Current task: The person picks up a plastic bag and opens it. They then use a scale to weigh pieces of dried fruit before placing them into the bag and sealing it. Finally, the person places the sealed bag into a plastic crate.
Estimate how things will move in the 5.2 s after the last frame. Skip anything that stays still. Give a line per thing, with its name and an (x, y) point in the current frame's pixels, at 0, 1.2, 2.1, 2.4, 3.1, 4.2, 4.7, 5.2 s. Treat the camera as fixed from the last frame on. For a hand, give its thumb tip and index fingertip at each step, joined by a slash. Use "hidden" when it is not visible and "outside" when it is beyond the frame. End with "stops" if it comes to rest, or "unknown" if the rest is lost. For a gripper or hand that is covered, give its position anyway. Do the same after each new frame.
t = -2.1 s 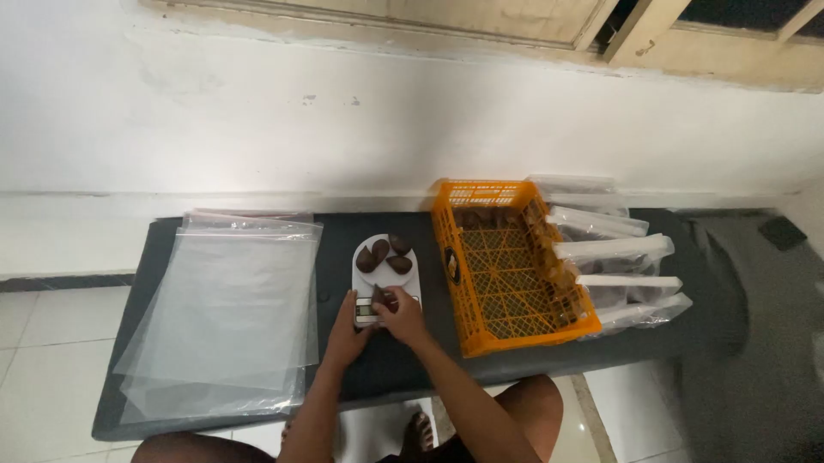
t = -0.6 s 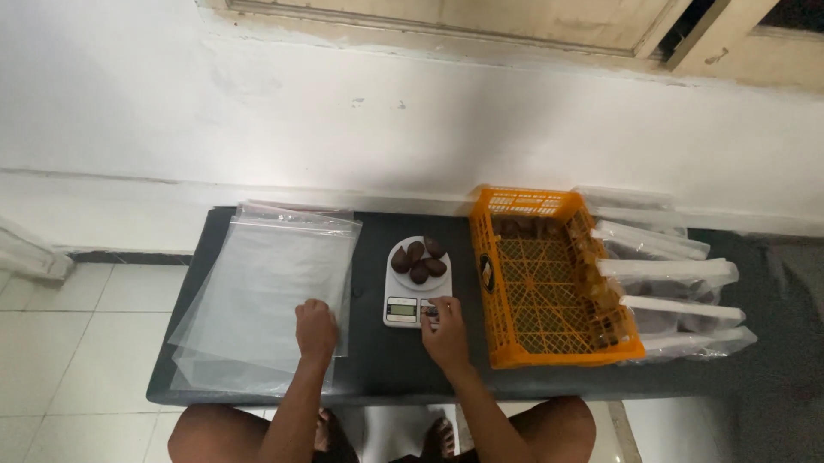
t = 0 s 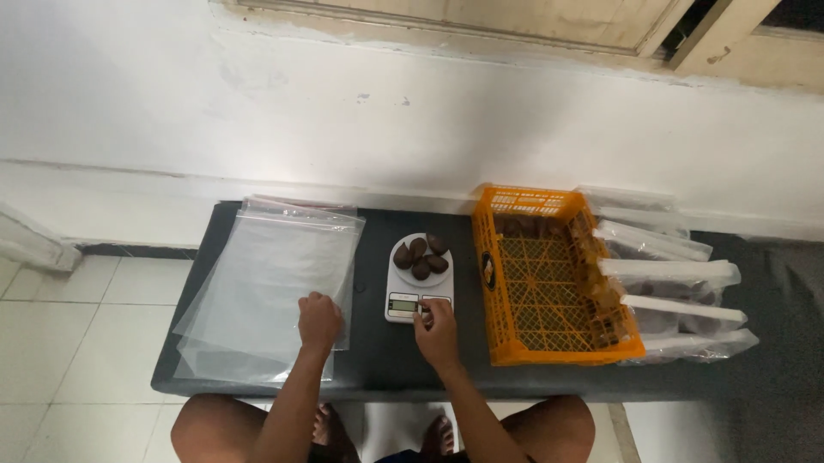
clear plastic zip bag: (283, 286) (287, 335) (330, 323) (328, 324) (334, 305) (313, 310) (306, 294) (306, 297)
left hand: (335, 305)/(328, 309) (332, 287)/(332, 278) (367, 300)/(370, 295) (353, 297)/(360, 292) (303, 379)/(297, 376) (282, 405)/(279, 400) (279, 360)/(287, 363) (243, 352)/(248, 353)
right hand: (416, 313)/(419, 301) (362, 307)/(374, 312) (372, 318)/(380, 320) (398, 308)/(401, 312) (427, 291)/(424, 279) (414, 342)/(414, 334) (395, 312)/(390, 315) (399, 299)/(397, 309)

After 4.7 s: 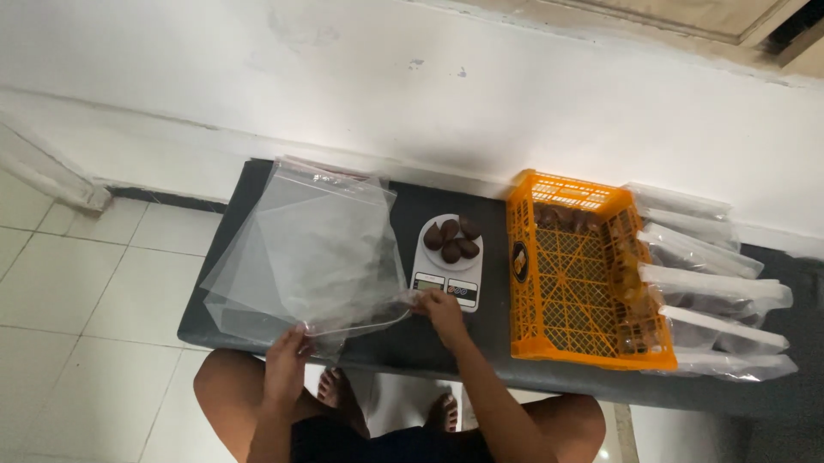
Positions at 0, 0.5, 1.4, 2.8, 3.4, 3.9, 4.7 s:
clear plastic zip bag: (335, 268) (337, 273) (350, 262) (358, 279) (357, 269) (364, 276) (370, 278)
left hand: (300, 327)/(308, 331) (268, 318)/(274, 319) (289, 314)/(291, 300) (289, 315)/(297, 311) (297, 311)/(283, 296) (307, 307)/(304, 298) (297, 296)/(284, 287)
right hand: (419, 294)/(413, 296) (426, 283)/(424, 293) (437, 282)/(431, 274) (431, 272)/(440, 278) (439, 278)/(441, 266) (442, 281)/(447, 269) (457, 281)/(462, 263)

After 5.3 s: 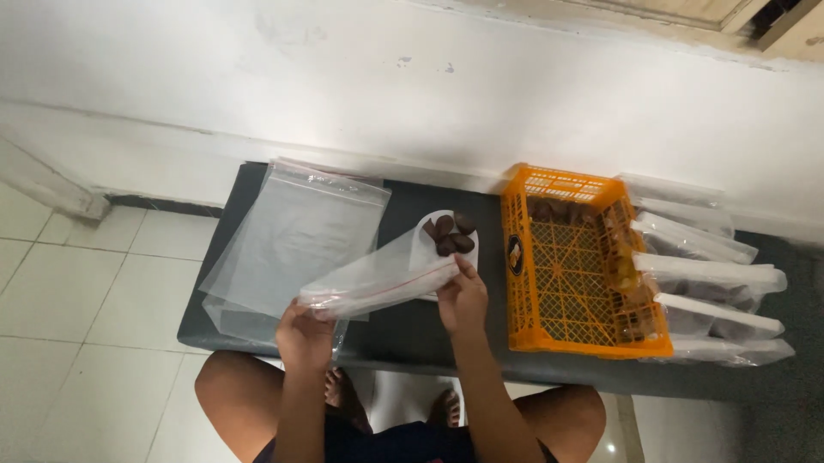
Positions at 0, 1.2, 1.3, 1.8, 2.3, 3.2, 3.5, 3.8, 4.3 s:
clear plastic zip bag: (379, 277) (379, 277) (382, 272) (385, 295) (377, 283) (377, 273) (385, 283) (380, 305) (384, 282)
left hand: (306, 305)/(304, 302) (300, 303)/(292, 284) (299, 303)/(293, 288) (318, 299)/(321, 314) (314, 301)/(295, 285) (296, 295)/(288, 279) (306, 303)/(303, 297) (321, 304)/(323, 313) (323, 298)/(313, 291)
right hand: (450, 268)/(454, 257) (458, 278)/(465, 261) (460, 276)/(466, 259) (453, 275)/(442, 285) (450, 280)/(453, 275) (452, 275)/(455, 267) (451, 272)/(457, 262) (444, 283)/(440, 276) (450, 283)/(453, 277)

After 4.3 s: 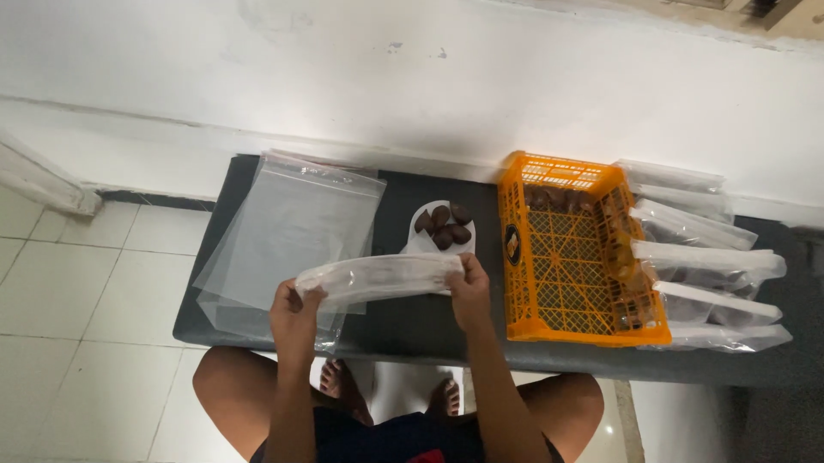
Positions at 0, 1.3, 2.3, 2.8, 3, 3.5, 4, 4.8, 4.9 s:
clear plastic zip bag: (381, 275) (384, 287) (381, 273) (404, 296) (407, 300) (397, 293) (388, 292) (393, 305) (396, 306)
left hand: (320, 292)/(310, 286) (304, 300)/(312, 294) (302, 300)/(303, 274) (347, 326)/(361, 304) (343, 336)/(366, 300) (333, 318)/(318, 277) (314, 312)/(317, 299) (410, 321)/(406, 300) (401, 315)/(398, 300)
right hand: (448, 275)/(451, 268) (456, 262)/(454, 265) (453, 281)/(457, 265) (469, 290)/(462, 268) (468, 294)/(461, 272) (474, 296)/(474, 275) (464, 298)/(459, 275) (456, 290)/(450, 273) (455, 293)/(446, 277)

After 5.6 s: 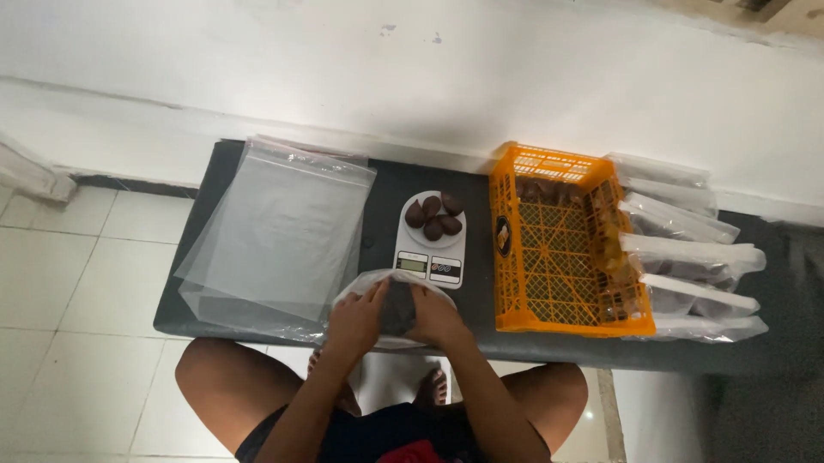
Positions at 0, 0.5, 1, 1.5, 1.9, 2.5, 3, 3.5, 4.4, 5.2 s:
brown teardrop-shaped fruit: (433, 229) (433, 229) (430, 229) (399, 274) (370, 307) stops
brown teardrop-shaped fruit: (451, 225) (451, 225) (451, 225) (451, 225) (451, 225) (447, 225) (434, 239) (390, 290) stops
brown teardrop-shaped fruit: (415, 215) (415, 215) (415, 215) (415, 215) (415, 215) (415, 215) (415, 215) (415, 215) (412, 215) (398, 268)
left hand: (368, 320)/(385, 282) (378, 306)/(390, 299) (371, 300)/(382, 292) (333, 291)/(319, 290) (345, 304)/(338, 322) (349, 299)/(337, 307) stops
right hand: (404, 333)/(410, 286) (419, 288)/(411, 277) (423, 238)/(434, 219) (401, 289)/(403, 262) (389, 315)/(374, 302) (442, 239)/(448, 219) (433, 244)/(439, 234) (392, 302)/(397, 290) (410, 237)/(407, 209) (398, 271)/(394, 256)

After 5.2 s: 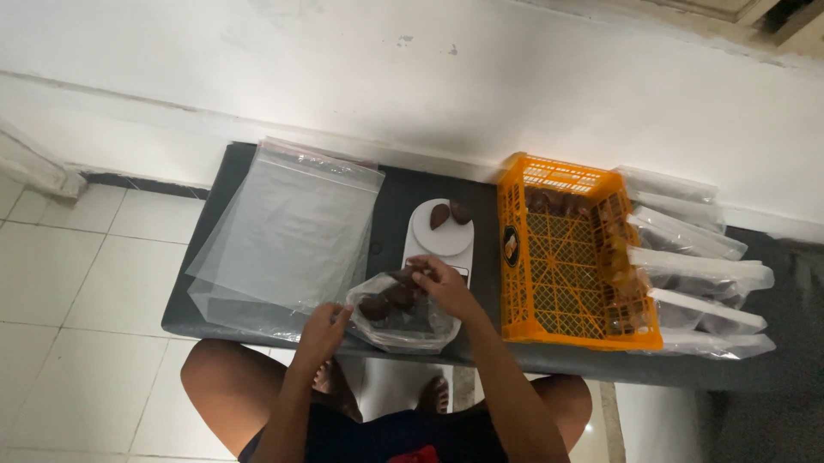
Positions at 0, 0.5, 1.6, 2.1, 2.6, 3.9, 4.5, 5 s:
brown teardrop-shaped fruit: (408, 274) (405, 315) stops
brown teardrop-shaped fruit: (460, 212) (460, 212) (463, 223) (437, 291) (429, 309) stops
brown teardrop-shaped fruit: (439, 215) (439, 215) (439, 215) (439, 215) (439, 215) (426, 265) (398, 322) (391, 317)
right hand: (408, 277)/(404, 262) (406, 322)/(413, 311) (463, 233)/(465, 216) (432, 301)/(438, 286) (427, 321)/(427, 309) (429, 272)/(427, 256) (402, 335)/(398, 316) (427, 306)/(426, 293)

